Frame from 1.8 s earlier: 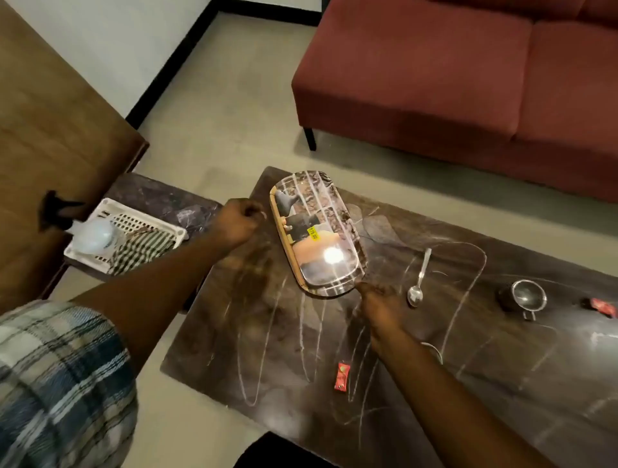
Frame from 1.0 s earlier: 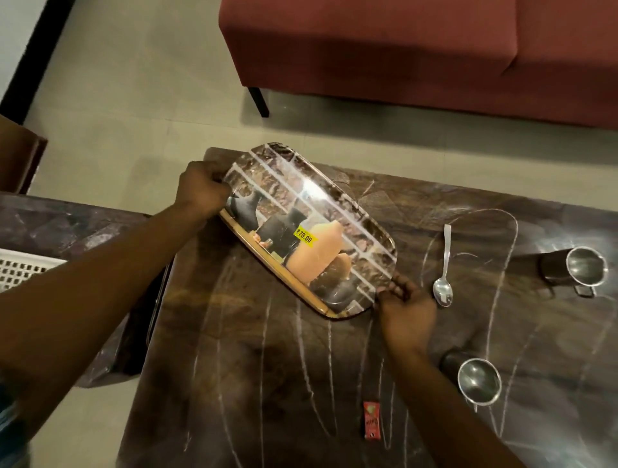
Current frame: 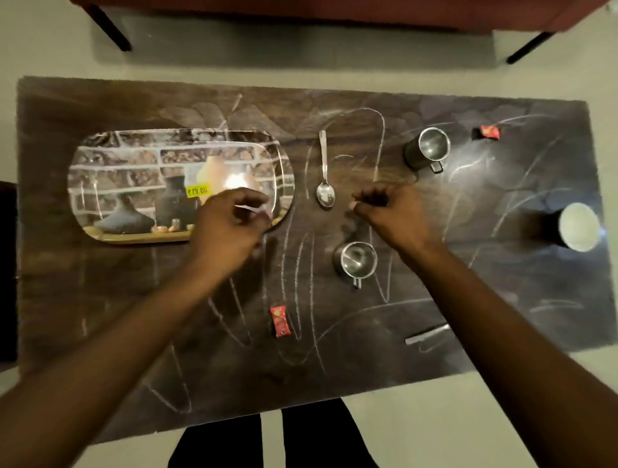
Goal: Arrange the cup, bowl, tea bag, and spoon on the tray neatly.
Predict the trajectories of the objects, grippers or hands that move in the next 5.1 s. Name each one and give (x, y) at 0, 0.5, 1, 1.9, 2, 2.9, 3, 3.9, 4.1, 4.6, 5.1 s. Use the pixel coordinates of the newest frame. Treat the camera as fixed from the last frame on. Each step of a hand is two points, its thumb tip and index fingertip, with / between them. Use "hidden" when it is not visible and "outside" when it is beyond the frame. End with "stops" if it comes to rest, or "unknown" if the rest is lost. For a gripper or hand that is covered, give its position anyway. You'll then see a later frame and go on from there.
steel cup: (356, 260) (357, 260) (281, 199) (111, 153) stops
steel cup: (431, 147) (431, 147) (431, 147) (431, 147) (431, 147) (431, 147) (431, 147) (421, 145) (396, 136) (209, 143) (178, 147)
left hand: (268, 216)/(270, 203) (347, 256)/(346, 239) (267, 192)/(265, 182) (90, 151)/(93, 145) (89, 150)/(92, 143) (339, 111)/(334, 104) (382, 124)/(376, 117) (412, 146)/(411, 134) (383, 131)/(381, 122) (186, 146)/(182, 144) (165, 159)/(166, 161)
right hand: (353, 207)/(353, 199) (374, 258)/(368, 247) (301, 196)/(289, 195) (124, 148)/(121, 152) (126, 146)/(123, 150) (419, 116)/(413, 118) (462, 127)/(457, 125) (439, 143)/(430, 137) (409, 132)/(404, 128) (225, 132)/(223, 145) (186, 138)/(188, 156)

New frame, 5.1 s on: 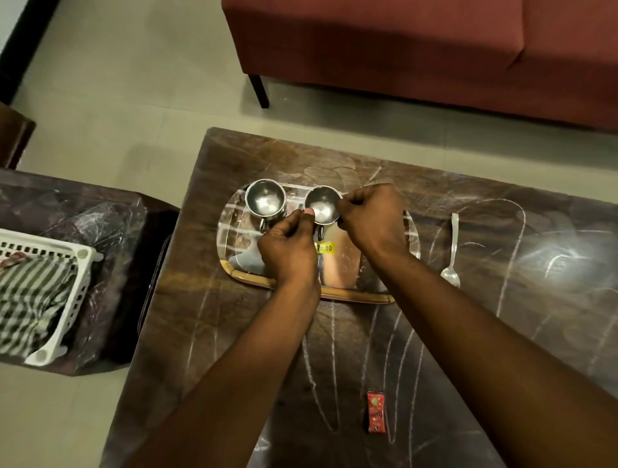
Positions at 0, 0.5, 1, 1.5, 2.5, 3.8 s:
white bowl: outside outside outside outside outside (325, 267)
left hand: (309, 215)/(306, 215) (303, 213)/(305, 216) (335, 239)/(325, 233) (494, 291)/(504, 285) outside (289, 275)/(290, 256)
right hand: (339, 202)/(335, 218) (339, 205)/(332, 216) (386, 217)/(383, 223) outside/(615, 370) outside (352, 267)/(351, 259)

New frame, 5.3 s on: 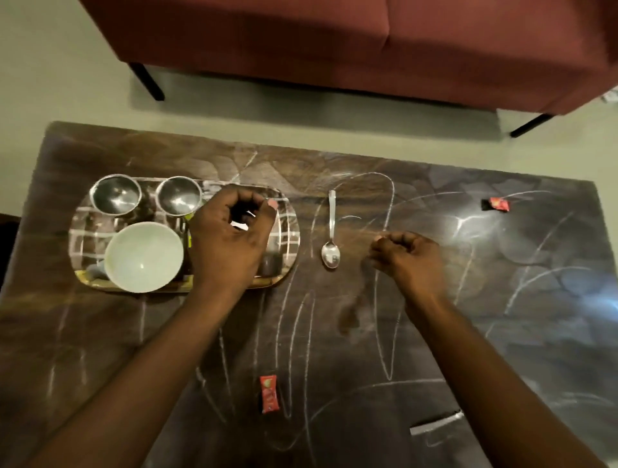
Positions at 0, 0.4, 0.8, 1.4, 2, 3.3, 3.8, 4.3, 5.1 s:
red tea packet: (498, 204) (498, 204) (500, 204) (479, 198) (279, 210) (236, 211) stops
red tea packet: (269, 394) (269, 394) (269, 394) (269, 394) (269, 394) (269, 394) (273, 393) (269, 406) (266, 321)
left hand: (268, 201)/(266, 205) (403, 223)/(411, 222) (485, 207)/(481, 194) (473, 201)/(475, 194) (276, 225)/(269, 215) (257, 291)/(260, 282) (262, 400)/(261, 386) (263, 407)/(260, 386) (259, 334)/(260, 331)
right hand: (378, 242)/(376, 242) (494, 222)/(498, 219) (517, 208)/(518, 208) (488, 204)/(485, 204) (290, 197)/(290, 198) (277, 242)/(275, 238) (289, 399)/(288, 388) (277, 411)/(268, 408) (275, 322)/(274, 306)

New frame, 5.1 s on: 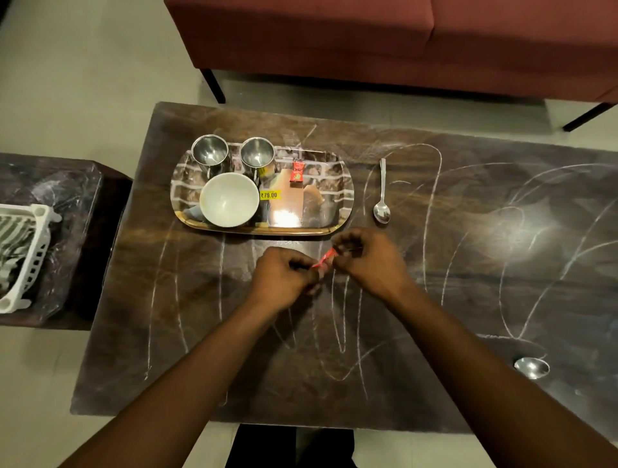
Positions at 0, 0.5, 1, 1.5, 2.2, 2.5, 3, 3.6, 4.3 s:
red tea packet: (325, 258) (320, 183) (320, 173) stops
steel spoon: (382, 193) (382, 193) (382, 193) (382, 193) (378, 198) (371, 198) (320, 205) (301, 200) (301, 196)
left hand: (319, 268)/(320, 266) (316, 198)/(318, 198) (317, 189)/(318, 190) (312, 186)/(313, 195) (378, 184)/(379, 181) (363, 167)/(365, 160) (302, 191)/(299, 196) (296, 197)/(298, 199) (299, 195)/(298, 198)
right hand: (334, 256)/(333, 243) (327, 193)/(326, 195) (325, 175)/(323, 178) (329, 170)/(330, 174) (380, 218)/(384, 224) (396, 220)/(399, 217) (354, 199)/(357, 203) (334, 192)/(337, 192) (340, 188)/(343, 188)

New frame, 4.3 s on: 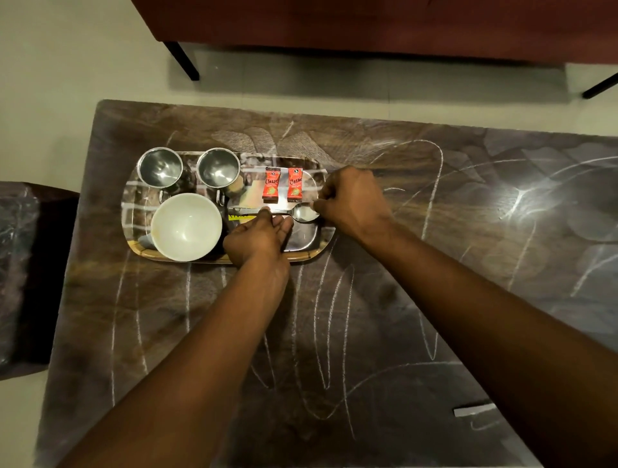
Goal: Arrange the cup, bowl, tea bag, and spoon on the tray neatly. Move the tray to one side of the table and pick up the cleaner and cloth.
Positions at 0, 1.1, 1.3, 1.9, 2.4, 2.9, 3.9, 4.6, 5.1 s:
printed serving tray: (230, 206) (230, 206) (230, 206) (230, 206) (230, 206) (230, 206) (235, 209) (207, 204) (149, 251)
steel spoon: (478, 409) (544, 438) (542, 436) (389, 317) (285, 242) (275, 233) (181, 214) stops
left hand: (273, 214)/(272, 218) (492, 406)/(490, 401) (481, 400)/(479, 392) (338, 301)/(338, 299) (265, 240)/(269, 242) (258, 233)/(264, 236) (105, 213)/(100, 207) (103, 253)/(100, 247) (93, 354)/(91, 355)
right hand: (322, 203)/(325, 203) (546, 405)/(543, 399) (546, 396)/(543, 396) (418, 314)/(421, 310) (333, 242)/(335, 245) (316, 230)/(316, 233) (329, 205)/(329, 200) (297, 170)/(291, 163) (193, 162)/(177, 154)

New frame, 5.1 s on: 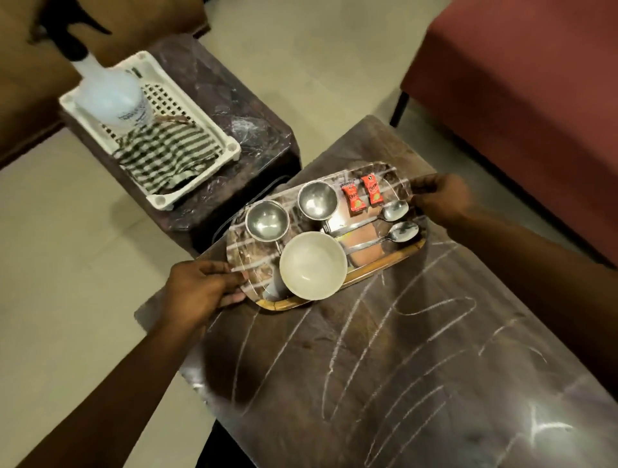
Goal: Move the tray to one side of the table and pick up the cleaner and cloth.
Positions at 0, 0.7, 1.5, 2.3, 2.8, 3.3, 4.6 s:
printed serving tray: (326, 236) (309, 244) (308, 238) stops
spray bottle with black nozzle: (106, 92) (106, 92) (106, 92) (106, 92) (106, 92) (116, 94) outside
left hand: (245, 278)/(240, 276) (244, 310)/(236, 310) unknown
right hand: (408, 205)/(402, 191) (381, 189)/(370, 176) (401, 247)/(384, 169) unknown

